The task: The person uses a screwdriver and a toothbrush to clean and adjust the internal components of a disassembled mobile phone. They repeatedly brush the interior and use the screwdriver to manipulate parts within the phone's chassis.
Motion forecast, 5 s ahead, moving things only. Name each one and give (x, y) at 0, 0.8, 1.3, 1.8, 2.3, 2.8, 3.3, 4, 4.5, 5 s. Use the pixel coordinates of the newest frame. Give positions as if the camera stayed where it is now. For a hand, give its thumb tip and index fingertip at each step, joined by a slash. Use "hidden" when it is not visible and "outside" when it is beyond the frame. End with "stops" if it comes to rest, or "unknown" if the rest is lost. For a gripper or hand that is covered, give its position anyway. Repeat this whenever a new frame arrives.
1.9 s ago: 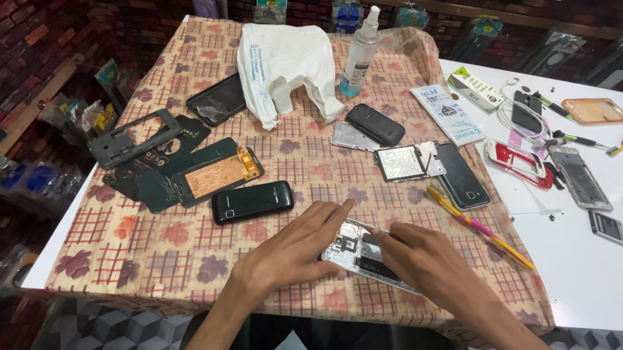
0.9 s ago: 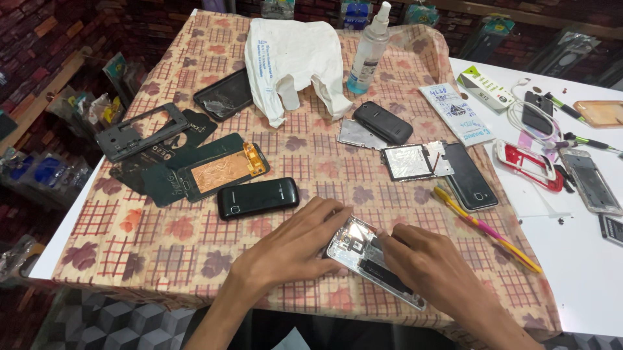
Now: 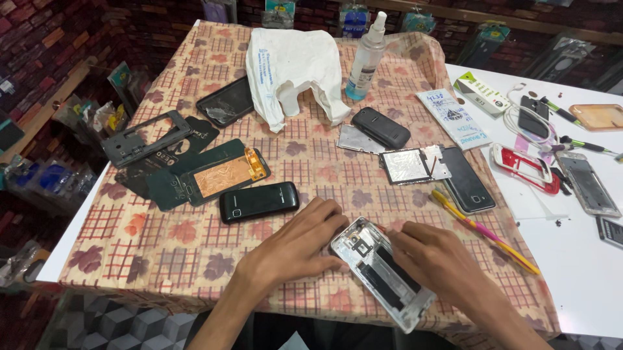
silver phone chassis with black strips: (381, 272) (393, 270) (391, 270) (387, 267) (385, 268) (386, 263) (386, 269) (385, 265) stops
left hand: (343, 276)/(344, 224) (428, 320)/(363, 227) (422, 320)/(361, 228) (416, 319)/(360, 227) (414, 317)/(358, 228) (409, 317)/(365, 229) (374, 274)/(366, 225) (411, 312)/(360, 229) (393, 297)/(363, 223) (395, 293)/(368, 223)
right hand: (395, 251)/(390, 238) (402, 265)/(397, 236) (396, 263)/(394, 235) (408, 281)/(399, 249) (413, 293)/(404, 261) (411, 289)/(403, 257) (417, 301)/(406, 266) (417, 296)/(408, 265) (409, 291)/(402, 257) (406, 289)/(400, 255)

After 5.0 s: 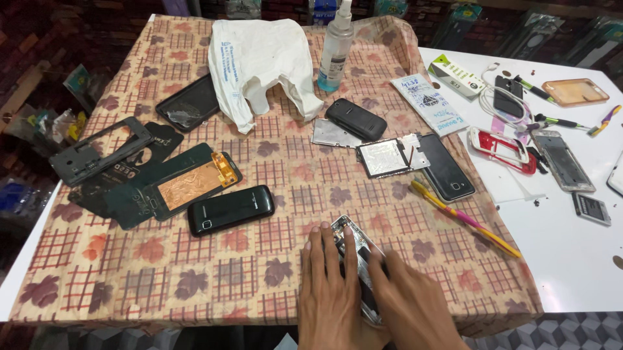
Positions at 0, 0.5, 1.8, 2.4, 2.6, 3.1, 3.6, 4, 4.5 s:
black and orange screwdriver: hidden (412, 292) (404, 271) (412, 309) (410, 311) (409, 316) (408, 317) (398, 320) (397, 319)
left hand: (377, 291)/(343, 224) (403, 310)/(337, 228) (414, 308)/(345, 222) (390, 304)/(387, 277) (380, 302)/(382, 293) (327, 283)/(327, 283) (323, 275)/(331, 255) (367, 312)/(364, 311) (343, 294)/(353, 293)
right hand: (387, 286)/(379, 252) (427, 320)/(419, 294) (414, 290)/(413, 272) (414, 312)/(419, 296) (411, 317)/(416, 301) (412, 319)/(416, 306) (407, 321)/(414, 307) (402, 324)/(403, 314) (405, 324)/(405, 312)

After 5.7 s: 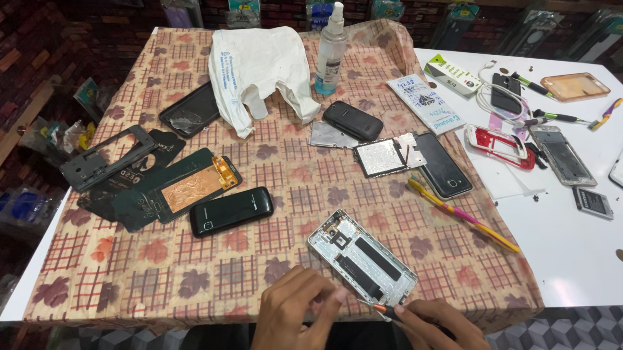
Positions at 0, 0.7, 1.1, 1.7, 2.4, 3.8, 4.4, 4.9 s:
black and orange screwdriver: (393, 313) (448, 310) (392, 332) (390, 343) (483, 324) (451, 270) (428, 274) (412, 307)
left hand: (341, 290)/(335, 293) (260, 271)/(256, 293) (361, 328)/(356, 315) (357, 326)/(348, 324) (315, 292)/(306, 314) (391, 311)/(331, 232) stops
right hand: (399, 321)/(398, 309) (443, 314)/(450, 303) (404, 341)/(399, 320) outside/(415, 342) (473, 316)/(471, 303) (435, 276)/(477, 262) (411, 277)/(441, 268) (404, 315)/(410, 271)

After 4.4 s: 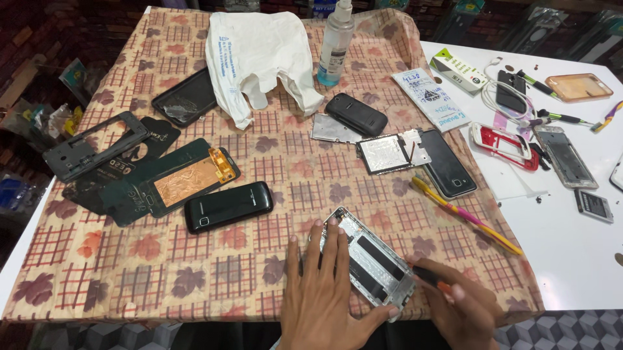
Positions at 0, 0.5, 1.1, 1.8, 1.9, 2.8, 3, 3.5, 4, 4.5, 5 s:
black and orange screwdriver: (435, 281) (415, 312) (426, 309) (409, 296) (405, 293) (400, 290) (412, 304) (410, 298) (378, 259) (381, 242) (368, 241)
right hand: (415, 283)/(451, 276) (407, 321)/(413, 275) (419, 307)/(424, 277) (401, 296)/(424, 308) (401, 290)/(426, 306) (394, 282)/(413, 298) (405, 301)/(424, 312) (401, 297)/(415, 300) (380, 272)/(388, 273) (376, 249)/(400, 252) (373, 256)/(377, 249)

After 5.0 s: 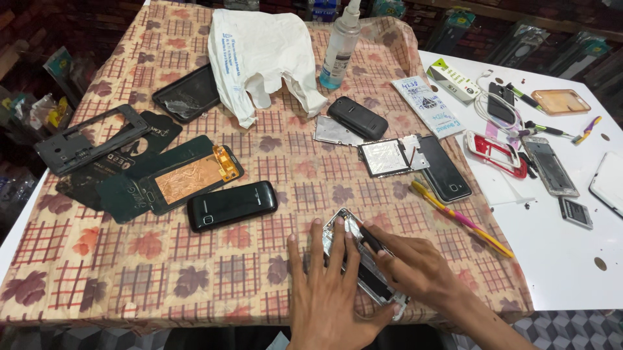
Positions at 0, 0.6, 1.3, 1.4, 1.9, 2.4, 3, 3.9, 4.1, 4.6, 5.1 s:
black and orange screwdriver: (374, 242) (370, 239) (383, 244) (382, 244) (378, 222) (379, 217) (371, 216) (377, 210) (363, 216) (357, 218) (350, 215)
left hand: (396, 309)/(342, 234) (397, 311)/(343, 235) (395, 312)/(344, 235) (393, 312)/(343, 237) (390, 310)/(343, 235) (388, 311)/(343, 236) (375, 311)/(338, 241) (366, 315)/(337, 241) stops
right hand: (377, 258)/(383, 250) (380, 263)/(383, 252) (385, 262)/(396, 261) (388, 267)/(389, 256) (383, 236)/(376, 218) (388, 225)/(379, 214) (380, 227)/(370, 213) (390, 215)/(374, 209) (379, 224)/(364, 217) (369, 225)/(354, 214) (361, 220)/(346, 212)

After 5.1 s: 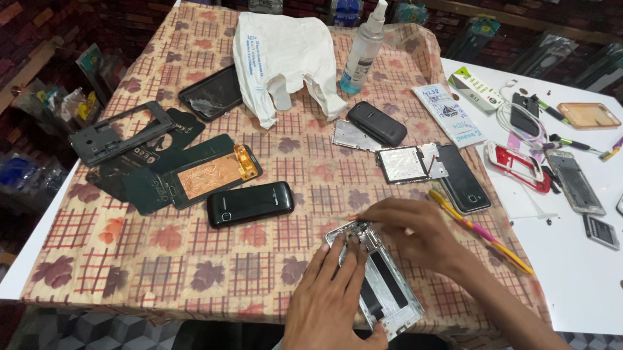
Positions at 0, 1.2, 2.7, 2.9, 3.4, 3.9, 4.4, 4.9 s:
silver phone chassis with black strips: (374, 278) (377, 283) (380, 267) stops
black and orange screwdriver: (366, 221) (437, 291) (451, 320) (447, 322) (447, 318) (447, 317) (413, 295) (420, 294)
left hand: (380, 323)/(354, 249) (318, 265)/(313, 269) (355, 293)/(337, 241) (352, 295)/(344, 231) (354, 279)/(340, 231) stops
right hand: (377, 227)/(362, 218) (435, 303)/(431, 280) (441, 328)/(439, 309) (437, 327)/(429, 308) (438, 322)/(428, 305) (438, 322)/(429, 303) (408, 305)/(399, 283) (416, 305)/(402, 282)

